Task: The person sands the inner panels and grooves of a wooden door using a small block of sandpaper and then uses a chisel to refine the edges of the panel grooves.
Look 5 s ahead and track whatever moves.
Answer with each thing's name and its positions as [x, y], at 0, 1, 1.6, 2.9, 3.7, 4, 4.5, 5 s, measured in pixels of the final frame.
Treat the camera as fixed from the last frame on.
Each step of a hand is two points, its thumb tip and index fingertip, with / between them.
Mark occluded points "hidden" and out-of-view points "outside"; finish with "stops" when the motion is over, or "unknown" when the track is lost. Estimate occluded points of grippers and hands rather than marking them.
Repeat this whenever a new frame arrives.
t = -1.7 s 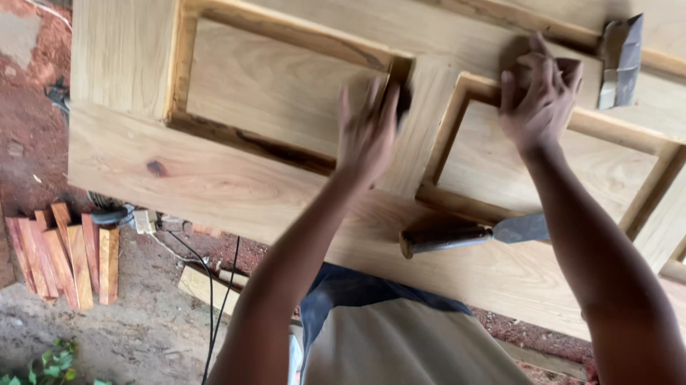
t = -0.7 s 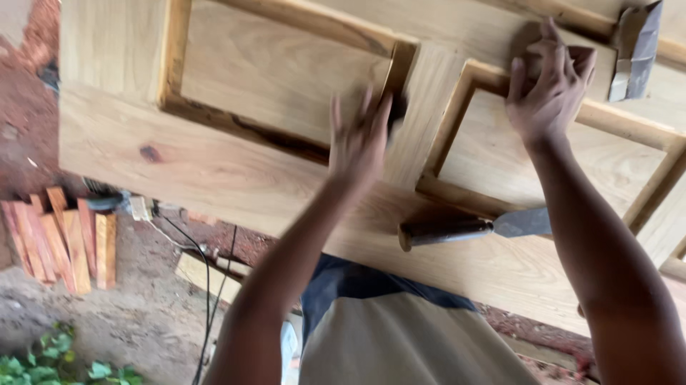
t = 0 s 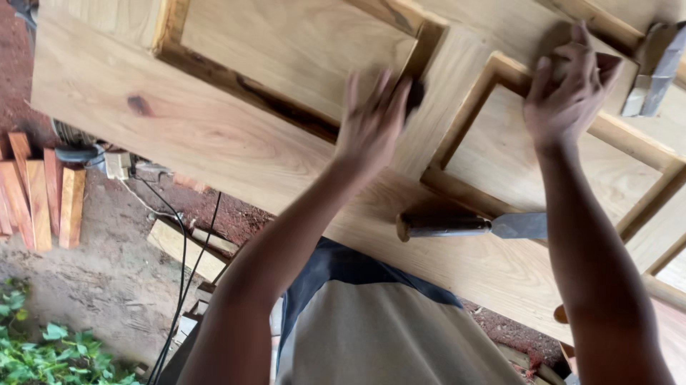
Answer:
small dark folded sandpaper block: [414, 95] [404, 123] [427, 7] [189, 9] [193, 10] [175, 35] outside outside
left hand: [396, 112]/[407, 81] [386, 139]/[397, 110] [403, 9]/outside [178, 28]/outside [178, 27]/outside [176, 53]/[168, 24] outside outside
right hand: [549, 56]/[553, 59] [549, 62]/[571, 30] [552, 59]/[578, 25] [419, 16]/[425, 1] [423, 13]/outside [416, 21]/[425, 5] [422, 24]/[429, 7] [432, 23]/[441, 10]

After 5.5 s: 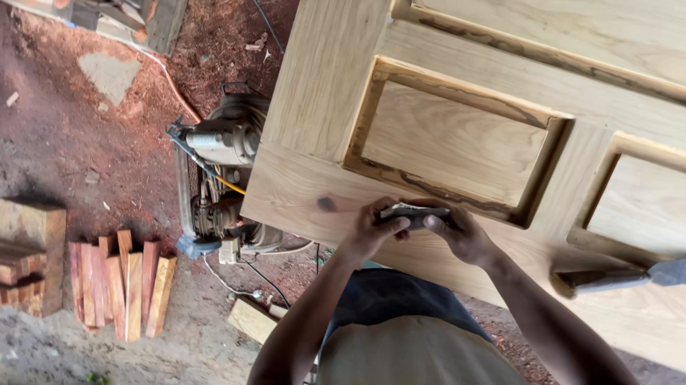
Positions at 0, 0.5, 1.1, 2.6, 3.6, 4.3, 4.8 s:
small dark folded sandpaper block: [414, 215] [350, 141] [358, 103] [349, 135] [351, 140] [351, 128] [362, 98]
left hand: [409, 223]/[405, 217] [307, 84]/[298, 75] [309, 74]/[295, 64] [309, 77]/[299, 62] [309, 76]/[298, 63] [307, 76]/[298, 68] [310, 80]/[301, 68]
right hand: [417, 219]/[405, 202] [352, 158]/[350, 134] [363, 123]/[365, 93] [345, 154]/[353, 131] [363, 170]/[361, 133] [361, 150]/[354, 120] [371, 127]/[369, 90]

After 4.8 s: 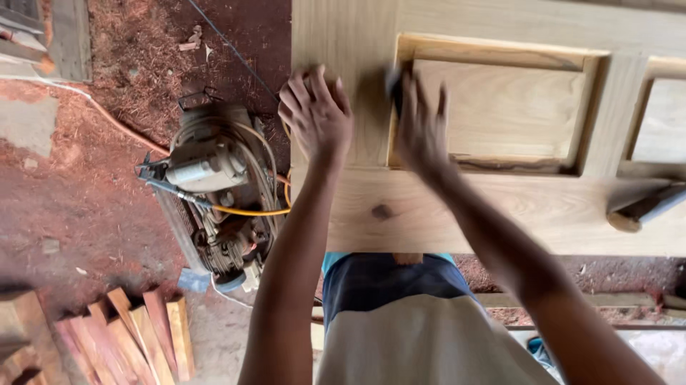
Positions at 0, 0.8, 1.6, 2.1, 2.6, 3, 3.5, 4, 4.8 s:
small dark folded sandpaper block: [396, 88] [392, 133] [413, 112] [395, 124] [412, 81] [405, 53] [412, 118] [403, 51] [505, 100]
left hand: [334, 82]/[322, 71] [336, 80]/[320, 72] [407, 125]/[406, 121] [417, 133]/[402, 125] [429, 90]/[417, 78] [411, 61]/[407, 51] [417, 128]/[414, 125] [403, 71]/[400, 62] [399, 8]/outside
right hand: [410, 116]/[405, 77] [406, 154]/[403, 123] [430, 141]/[425, 118] [554, 149]/[564, 135] [575, 158]/[568, 152] [555, 161]/[558, 152] [551, 162]/[554, 152] [552, 161]/[554, 153] [562, 161]/[566, 151]

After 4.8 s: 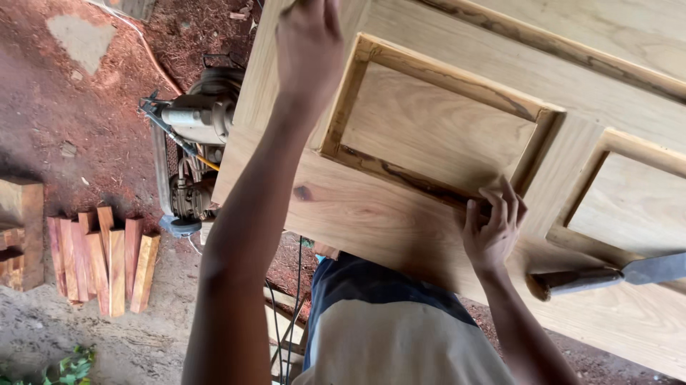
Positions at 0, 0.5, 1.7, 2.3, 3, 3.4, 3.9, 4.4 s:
small dark folded sandpaper block: [436, 124] [489, 175] [401, 180] [428, 196] [433, 200] [445, 210] [445, 208] [354, 172]
left hand: outside [402, 200]/[402, 188] [265, 91]/[257, 81] [274, 92]/[263, 81] stops
right hand: [475, 200]/[482, 191] [488, 169]/[499, 164] [397, 181]/[396, 173] [417, 201]/[411, 182] [441, 206]/[435, 193] [451, 215]/[449, 206] [434, 207]/[431, 200] [359, 181]/[354, 171]

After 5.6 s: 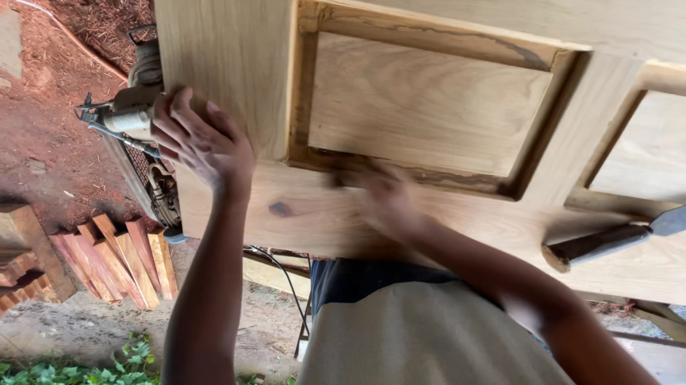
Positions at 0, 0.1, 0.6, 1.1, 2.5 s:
small dark folded sandpaper block: [341, 176] [328, 181] [465, 173] [522, 217] [528, 196]
left hand: [208, 104]/[188, 91] [209, 104]/[191, 92] [479, 197]/[470, 150] [495, 215]/[516, 204] [501, 193]/[520, 191]
right hand: [356, 192]/[347, 178] [354, 183]/[339, 177] [475, 216]/[473, 200] [670, 75]/outside [652, 76]/[666, 113]

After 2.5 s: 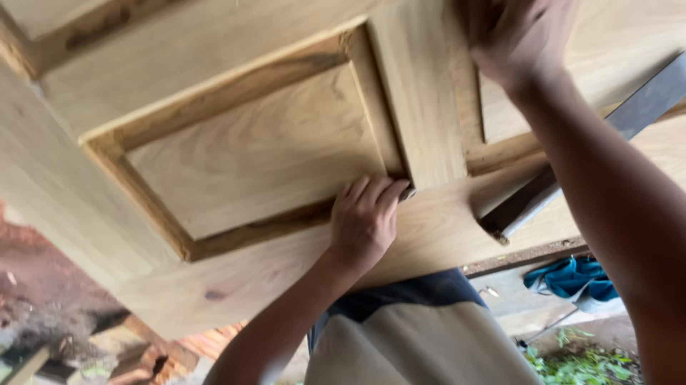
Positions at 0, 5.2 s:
small dark folded sandpaper block: [405, 192] [221, 296]
left hand: [377, 201]/[392, 192] [271, 295]/[272, 249]
right hand: outside/[511, 26] outside

